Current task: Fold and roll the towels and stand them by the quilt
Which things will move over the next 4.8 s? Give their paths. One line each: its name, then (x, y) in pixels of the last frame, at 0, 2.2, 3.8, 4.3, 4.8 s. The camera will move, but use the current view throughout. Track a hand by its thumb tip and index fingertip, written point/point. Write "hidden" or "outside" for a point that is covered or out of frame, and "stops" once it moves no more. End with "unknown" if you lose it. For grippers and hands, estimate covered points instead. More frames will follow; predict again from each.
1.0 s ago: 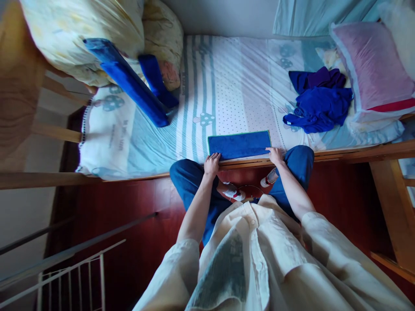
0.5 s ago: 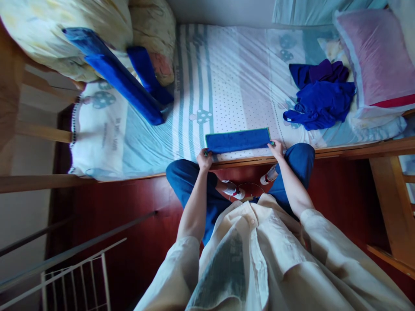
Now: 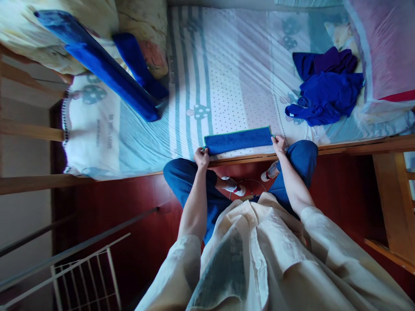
blue towel with green trim: (239, 141) (239, 146) (237, 140) (240, 139) (230, 131)
left hand: (205, 148)/(204, 148) (212, 158)/(221, 149) (206, 146)/(202, 146) (213, 136)/(211, 148) (213, 129)/(209, 130)
right hand: (271, 136)/(271, 139) (270, 147)/(263, 143) (267, 135)/(271, 136) (264, 156)/(264, 156) (232, 134)/(228, 113)

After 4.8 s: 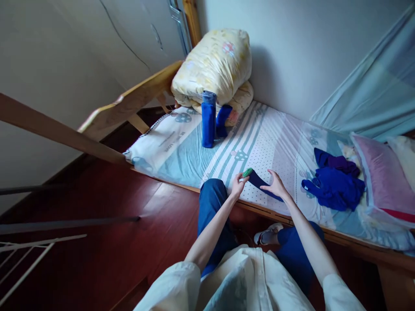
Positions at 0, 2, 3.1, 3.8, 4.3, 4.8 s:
blue towel with green trim: (261, 183) (206, 119) (206, 125) stops
blue towel with white tag: (324, 189) (324, 189) (324, 189) (324, 189) (326, 194) (297, 214)
left hand: (250, 176)/(245, 175) (209, 146)/(204, 143) (217, 172)/(217, 165) (237, 213)/(243, 207) (248, 229)/(254, 227) (262, 222)/(267, 220)
right hand: (261, 186)/(265, 170) (197, 101)/(206, 100) (260, 156)/(265, 154) (312, 199)/(315, 196) (306, 202)/(304, 199) (271, 223)/(267, 225)

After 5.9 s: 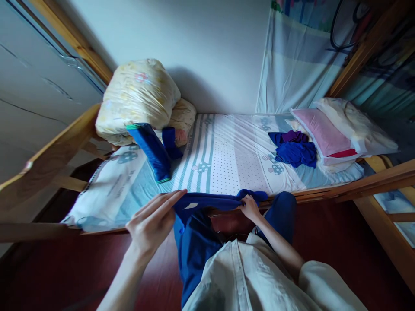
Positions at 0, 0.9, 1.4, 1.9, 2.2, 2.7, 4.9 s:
blue towel with white tag: (220, 201) (130, 212) (169, 206) (215, 199) (212, 208) (219, 196) (229, 177)
right hand: (242, 205)/(239, 204) (250, 229)/(247, 230) (272, 198)/(271, 200) (293, 187)/(289, 185) (292, 187)/(289, 187) (298, 174)/(293, 171) (273, 185)/(268, 184)

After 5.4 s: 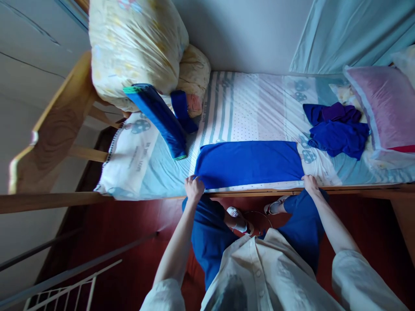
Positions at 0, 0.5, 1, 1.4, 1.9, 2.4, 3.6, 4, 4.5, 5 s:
blue towel with white tag: (250, 164) (244, 164) (241, 164) (240, 164) (238, 166) (237, 163) (252, 162) stops
left hand: (202, 180)/(203, 176) (234, 170)/(232, 163) (233, 171)/(230, 163) (233, 172)/(231, 163) (234, 171)/(231, 163) (234, 170)/(232, 162) (240, 167)/(244, 161) (209, 170)/(215, 165) (191, 155)/(194, 153) (196, 142)/(197, 140)
right hand: (305, 181)/(299, 179) (271, 167)/(268, 161) (231, 167)/(226, 160) (261, 164)/(258, 157) (289, 161)/(288, 155) (274, 160)/(275, 154) (242, 168)/(242, 160) stops

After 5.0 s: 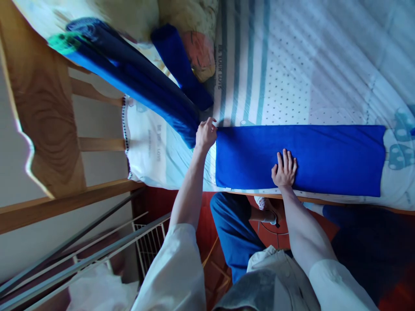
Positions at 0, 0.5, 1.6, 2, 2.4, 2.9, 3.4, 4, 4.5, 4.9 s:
blue towel with white tag: (298, 159) (297, 158) (274, 160) (272, 158) (269, 157) (268, 158) (276, 156) (288, 156) (289, 152) (295, 160)
left hand: (215, 125)/(216, 120) (244, 143)/(239, 130) (278, 142)/(276, 125) (280, 142)/(276, 125) (281, 143)/(276, 126) (280, 143)/(276, 126) (278, 141)/(274, 126) (293, 140)/(292, 124) (299, 127)/(293, 121) (306, 126)/(299, 116)
right hand: (275, 165)/(276, 151) (275, 165)/(276, 152) (274, 164)/(276, 152) (286, 149)/(283, 136) (341, 141)/(346, 125) (363, 136)/(371, 123) (281, 193)/(276, 185) (285, 190)/(283, 189) (286, 187)/(284, 185) (290, 194)/(289, 196)

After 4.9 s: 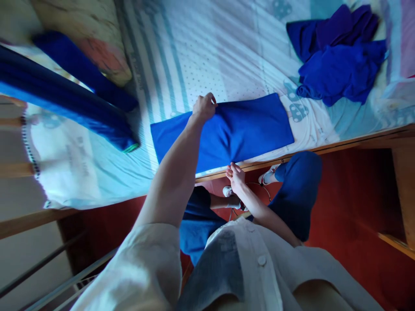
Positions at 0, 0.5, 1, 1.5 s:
blue towel with white tag: (224, 131) (232, 157) (229, 191) (222, 221)
left hand: (221, 100)/(217, 95) (189, 104)/(188, 99) (102, 146)/(120, 127) (48, 223)/(70, 172)
right hand: (230, 161)/(231, 164) (265, 180)/(271, 184) (311, 201)/(306, 171) (334, 227)/(326, 183)

